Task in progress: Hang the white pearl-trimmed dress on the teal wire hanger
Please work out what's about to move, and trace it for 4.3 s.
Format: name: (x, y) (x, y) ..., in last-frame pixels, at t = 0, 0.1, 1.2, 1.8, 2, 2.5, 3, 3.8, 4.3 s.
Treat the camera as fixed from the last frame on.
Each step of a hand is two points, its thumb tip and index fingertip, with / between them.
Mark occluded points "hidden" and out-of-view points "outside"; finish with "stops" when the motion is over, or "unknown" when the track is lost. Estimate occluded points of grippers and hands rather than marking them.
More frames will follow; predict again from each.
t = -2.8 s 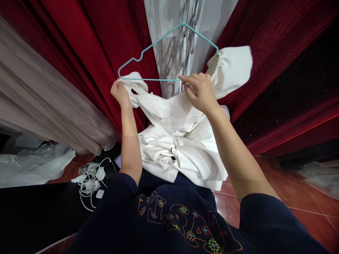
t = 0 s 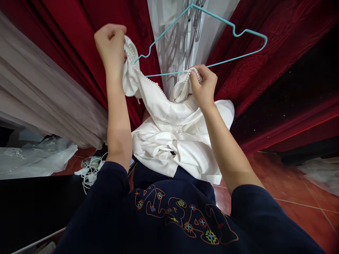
teal wire hanger: (183, 72) (184, 71) (196, 69) (189, 71) (187, 72) (178, 75) (180, 73) (178, 72) (176, 70)
left hand: (122, 35)/(121, 31) (131, 27)/(128, 21) (161, 70)/(162, 73) (154, 67)/(155, 71) (154, 64)/(157, 72) (157, 72)/(162, 73) (143, 72)/(151, 85) (126, 67)/(128, 67) (149, 64)/(156, 67)
right hand: (192, 70)/(186, 74) (191, 71)/(186, 74) (204, 79)/(211, 61) (269, 25)/(283, 10) (241, 18)/outside (176, 83)/(178, 75) (183, 78)/(180, 76) (182, 76)/(179, 76) (180, 76)/(177, 74)

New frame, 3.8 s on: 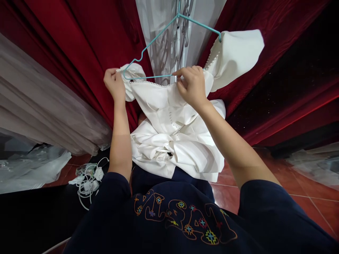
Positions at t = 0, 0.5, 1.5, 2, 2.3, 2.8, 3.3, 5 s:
teal wire hanger: (169, 75) (168, 73) (172, 75) (175, 75) (176, 76) (181, 73) (184, 73) (181, 75)
white pearl-trimmed dress: (176, 126) (177, 129) (176, 129) (178, 130) (177, 131) (176, 134) (177, 132) (175, 129)
left hand: (119, 72)/(121, 72) (142, 69)/(149, 72) (133, 70)/(138, 73) (138, 71)/(142, 75) (140, 72)/(145, 76) (151, 87)/(160, 85) (131, 90)/(132, 85) (134, 48)/(136, 42)
right hand: (174, 79)/(171, 79) (172, 79)/(169, 77) (232, 55)/(236, 55) (224, 86)/(226, 82) (197, 72)/(191, 68) (196, 72)/(193, 75) (195, 70)/(193, 74) (189, 69)/(193, 76)

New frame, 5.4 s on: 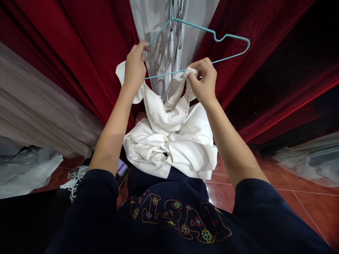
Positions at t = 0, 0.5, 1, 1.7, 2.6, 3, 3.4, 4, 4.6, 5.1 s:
teal wire hanger: (178, 71) (177, 69) (169, 71) (167, 78) (168, 76) stops
left hand: (149, 54)/(152, 55) (147, 50)/(145, 56) (145, 52)/(148, 58) (127, 100)/(128, 100) (141, 118)/(140, 119) (142, 119)/(140, 120) (129, 115)/(129, 116) (153, 136)/(151, 131) (155, 149)/(156, 152) (160, 147)/(159, 155)
right hand: (188, 71)/(187, 73) (264, 36)/(273, 27) (202, 23)/(211, 16) (170, 84)/(168, 78) (169, 83)/(168, 78) (170, 83)/(168, 78) (170, 82)/(169, 78) (169, 81)/(168, 77) stops

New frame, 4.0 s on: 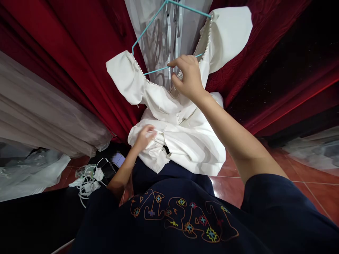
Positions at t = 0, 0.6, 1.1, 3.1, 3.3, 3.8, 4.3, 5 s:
teal wire hanger: (167, 67) (166, 67) (166, 68) (159, 69) (161, 68) (160, 66) (162, 66) (175, 65)
white pearl-trimmed dress: (177, 123) (176, 124) (176, 125) (178, 133) (179, 134) (176, 130) (176, 126) (177, 132)
left hand: (154, 133)/(153, 128) (157, 147)/(158, 150) (162, 144)/(161, 152) (140, 72)/(140, 74) (144, 66)/(145, 63) (132, 64)/(143, 69) (127, 63)/(134, 67) (143, 74)/(143, 76)
right hand: (168, 74)/(167, 71) (168, 73)/(167, 71) (168, 73)/(167, 71) (164, 73)/(159, 69) (165, 73)/(161, 69) (184, 57)/(189, 31) (236, 32)/(229, 38) (187, 63)/(184, 67)

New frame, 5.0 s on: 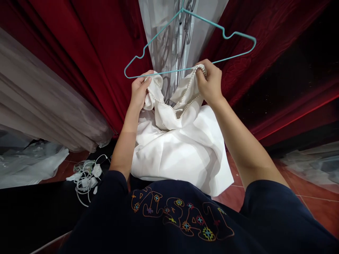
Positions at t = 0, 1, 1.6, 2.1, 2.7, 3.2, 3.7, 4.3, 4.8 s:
white pearl-trimmed dress: (179, 134) (177, 132) (177, 139) (178, 132) (177, 127) (178, 132) (177, 129) stops
left hand: (151, 75)/(150, 77) (124, 44)/(115, 42) (207, 124)/(207, 117) unknown
right hand: (194, 68)/(191, 72) (191, 70)/(190, 73) (192, 69)/(191, 74) (188, 68)/(188, 74) (191, 69)/(191, 74) (187, 76)/(184, 72) (242, 60)/(257, 51) (225, 61)/(226, 54) (207, 30)/(207, 19)

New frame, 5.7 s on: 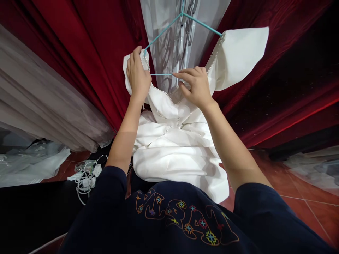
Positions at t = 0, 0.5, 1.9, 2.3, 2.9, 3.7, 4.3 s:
teal wire hanger: (172, 75) (172, 74) (184, 70) (183, 70) (182, 72) (187, 71) (183, 73)
left hand: (145, 67)/(145, 49) (128, 74)/(131, 77) (152, 81)/(159, 75) (153, 89)/(158, 87) (111, 43)/(109, 55) (172, 77)/(183, 74) (166, 75)/(177, 75)
right hand: (177, 83)/(174, 79) (181, 80)/(175, 75) (207, 80)/(200, 76) unknown

